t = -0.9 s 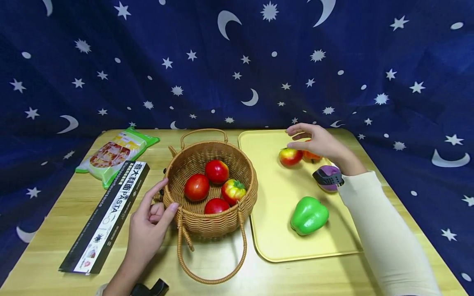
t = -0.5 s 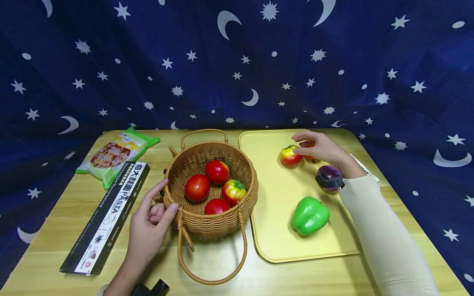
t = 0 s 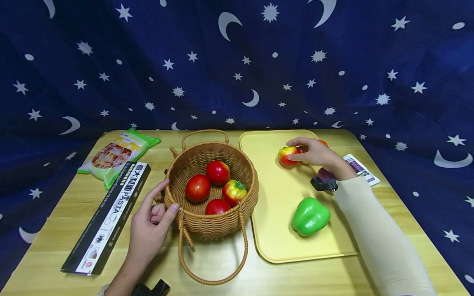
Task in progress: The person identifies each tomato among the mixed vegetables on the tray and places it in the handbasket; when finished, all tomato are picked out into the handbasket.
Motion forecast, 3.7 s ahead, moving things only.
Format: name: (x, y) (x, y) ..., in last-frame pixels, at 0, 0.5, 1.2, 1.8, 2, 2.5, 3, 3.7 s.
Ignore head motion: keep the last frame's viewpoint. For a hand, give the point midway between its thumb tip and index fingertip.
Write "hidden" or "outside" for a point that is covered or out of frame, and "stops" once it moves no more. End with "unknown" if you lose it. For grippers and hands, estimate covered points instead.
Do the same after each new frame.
red and yellow tomato: (289, 156) (288, 156) (285, 150) (277, 144) (273, 144) (265, 144) (252, 145) (219, 149)
right hand: (294, 151) (293, 152) (290, 146) (283, 141) (280, 141) (271, 141) (257, 143) (222, 145)

